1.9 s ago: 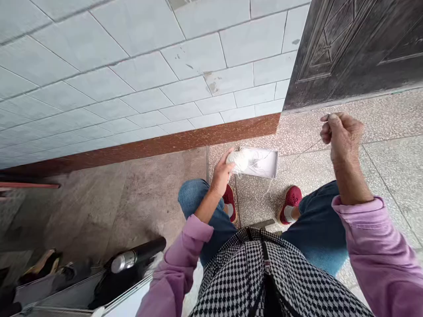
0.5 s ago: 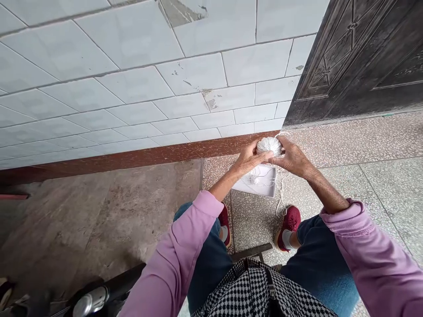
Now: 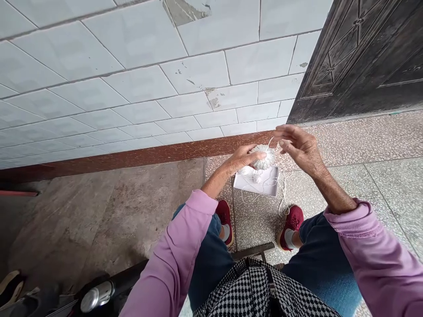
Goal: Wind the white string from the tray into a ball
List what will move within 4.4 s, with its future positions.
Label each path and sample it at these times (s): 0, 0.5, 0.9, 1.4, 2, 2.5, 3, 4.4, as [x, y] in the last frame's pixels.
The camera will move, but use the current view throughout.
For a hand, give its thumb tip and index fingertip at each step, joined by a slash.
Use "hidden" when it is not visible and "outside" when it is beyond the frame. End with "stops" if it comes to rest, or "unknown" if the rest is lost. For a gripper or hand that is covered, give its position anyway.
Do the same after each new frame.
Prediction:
ball of white string: [263, 158] [265, 157] [257, 140] [254, 151] [261, 148] [257, 159] [249, 142] [258, 153]
left hand: [267, 154]/[268, 150] [265, 154]/[266, 151] [254, 140]/[253, 134] [260, 154]/[257, 143] [257, 151]/[261, 142] [260, 167]/[255, 151] [254, 150]/[246, 135] [248, 153]/[263, 143]
right hand: [276, 141]/[272, 129] [272, 147]/[271, 152] [262, 154]/[265, 162] [268, 140]/[270, 151] [262, 154]/[269, 162] [269, 142]/[272, 152] [255, 165]/[260, 173] [267, 152]/[276, 162]

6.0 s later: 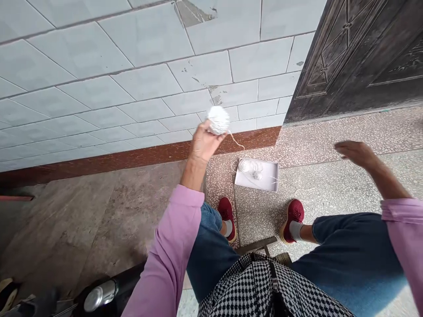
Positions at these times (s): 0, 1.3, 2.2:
ball of white string: [218, 121] [248, 130] [252, 138]
left hand: [208, 121]/[210, 113] [248, 135]/[246, 124] [259, 145]/[253, 131]

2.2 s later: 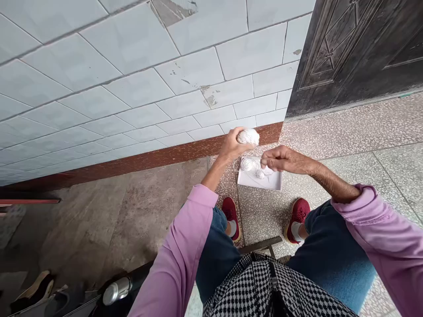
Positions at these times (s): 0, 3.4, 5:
ball of white string: [249, 138] [130, 147] [136, 167]
left hand: [255, 146]/[250, 131] [102, 151]/[131, 145] [117, 157]/[136, 152]

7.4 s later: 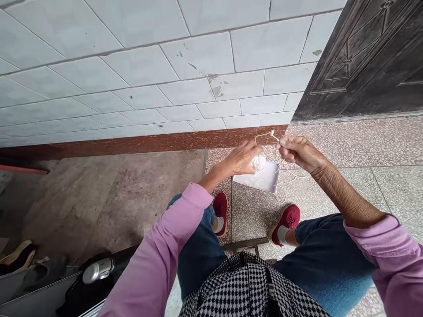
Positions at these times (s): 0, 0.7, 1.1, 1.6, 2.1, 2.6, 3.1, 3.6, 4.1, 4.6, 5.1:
ball of white string: [258, 161] [249, 135] [264, 153] [266, 179] [252, 148] [259, 157] [272, 181] [258, 169] [261, 173] [264, 183] [263, 178]
left hand: [252, 166]/[262, 153] [244, 146]/[253, 125] [257, 162]/[272, 145] [258, 184]/[272, 177] [251, 159]/[256, 135] [259, 175]/[267, 142] [265, 192]/[281, 168] [245, 187]/[265, 157] [257, 191]/[273, 163] [257, 204]/[276, 173] [262, 197]/[273, 169]
right hand: [277, 142]/[278, 148] [271, 150]/[275, 159] [272, 148]/[276, 159] [309, 123]/[310, 136] [318, 126]/[320, 140] [288, 139]/[287, 146] [275, 154]/[287, 164] [274, 153]/[279, 161] [285, 147]/[290, 159] [272, 159]/[279, 167] [277, 162]/[284, 169]

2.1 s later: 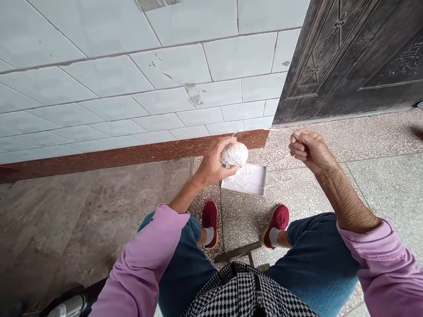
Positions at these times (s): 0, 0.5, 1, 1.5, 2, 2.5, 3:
ball of white string: [235, 155] [240, 164] [255, 187] [238, 176] [243, 180] [247, 190] [246, 184]
left hand: [234, 166]/[237, 142] [241, 182]/[246, 149] [250, 198]/[262, 173] [225, 197]/[244, 164] [240, 198]/[254, 168] [241, 212]/[258, 179] [246, 204]/[255, 174]
right hand: [292, 131]/[295, 144] [265, 145]/[266, 151] [255, 160]/[268, 168] [253, 160]/[260, 166] [262, 153]/[268, 163] [251, 166]/[260, 172] [255, 169]/[264, 174]

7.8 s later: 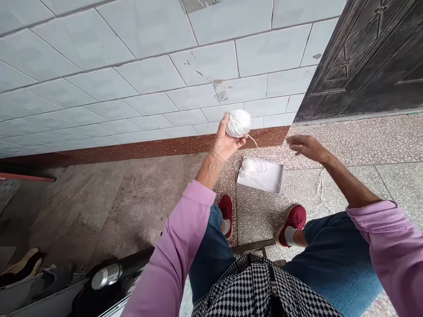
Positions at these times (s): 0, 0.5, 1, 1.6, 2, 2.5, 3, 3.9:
ball of white string: [238, 123] [254, 133] [256, 142] [270, 143] [261, 135] [261, 144] [255, 138] [273, 152]
left hand: [227, 112]/[240, 114] [250, 125]/[256, 125] [264, 152]/[260, 135] [266, 147]/[271, 133] [261, 135]/[259, 123] [264, 146]/[264, 138] [263, 140]/[256, 133] [275, 148]/[275, 149]
right hand: [286, 147]/[284, 144] [262, 144]/[263, 152] [272, 144]/[276, 154] [271, 133]/[273, 136] [262, 151]/[263, 144] [260, 157]/[263, 147] [257, 157]/[263, 164] [273, 131]/[282, 141]

